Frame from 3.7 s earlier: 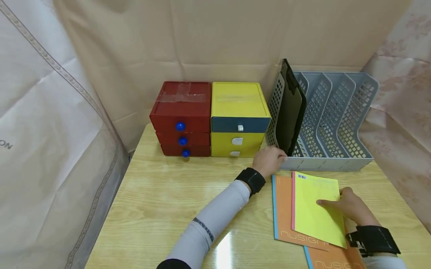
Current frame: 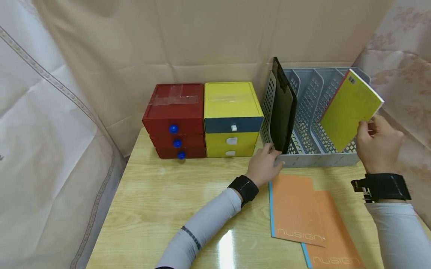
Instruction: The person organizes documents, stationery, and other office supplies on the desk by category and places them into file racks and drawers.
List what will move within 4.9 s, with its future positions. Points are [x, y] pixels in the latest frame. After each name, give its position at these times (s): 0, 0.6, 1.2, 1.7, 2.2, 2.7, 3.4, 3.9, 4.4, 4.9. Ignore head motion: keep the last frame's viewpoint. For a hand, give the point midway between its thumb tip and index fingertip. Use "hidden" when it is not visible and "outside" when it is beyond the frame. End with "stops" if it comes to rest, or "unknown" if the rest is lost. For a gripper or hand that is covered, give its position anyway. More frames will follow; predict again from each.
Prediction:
yellow notebook with pink spine: [350, 110] [327, 113] [319, 117] stops
orange notebook with blue spine: [296, 208] [296, 208] [296, 208] [296, 208] [296, 208] [296, 208] [295, 207] [298, 205] [309, 187] [329, 178]
left hand: [282, 156] [281, 154] [281, 155] [280, 155] [280, 154] [280, 154] [276, 189] [284, 188] [292, 179] [293, 190]
right hand: [365, 117] [335, 117] [319, 123] [320, 119] [340, 147] unknown

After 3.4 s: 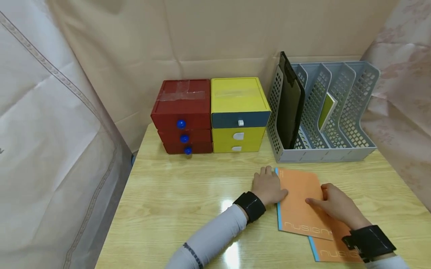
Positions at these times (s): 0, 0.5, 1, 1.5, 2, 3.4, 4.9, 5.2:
orange notebook with blue spine: [303, 202] [306, 200] [317, 182] [338, 172] [376, 139] [335, 110] [330, 109] [331, 108]
left hand: [283, 185] [291, 183] [299, 174] [300, 184] [294, 164] [288, 151] stops
right hand: [315, 194] [316, 191] [335, 191] [361, 187] [381, 152] [338, 119] [322, 124] [325, 120]

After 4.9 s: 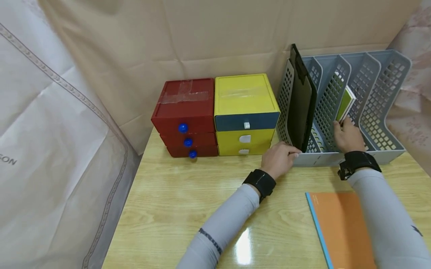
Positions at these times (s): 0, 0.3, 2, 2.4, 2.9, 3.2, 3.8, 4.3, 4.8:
orange notebook with blue spine: [341, 232] [341, 232] hidden [338, 235] [316, 239] [310, 241] [313, 240] [309, 199] [324, 191]
left hand: [301, 154] [301, 154] [300, 153] [299, 153] [282, 193] [282, 208] [288, 196] [298, 182] [297, 189]

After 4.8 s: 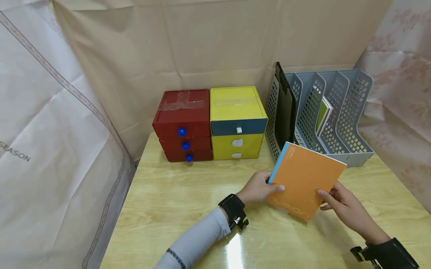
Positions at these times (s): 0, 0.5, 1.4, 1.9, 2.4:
orange notebook with blue spine: [305, 180] [331, 165] [348, 108] [334, 107] [330, 109]
left hand: [285, 186] [294, 165] [287, 162] stops
right hand: [318, 186] [342, 177] [357, 121] [340, 119] [329, 122]

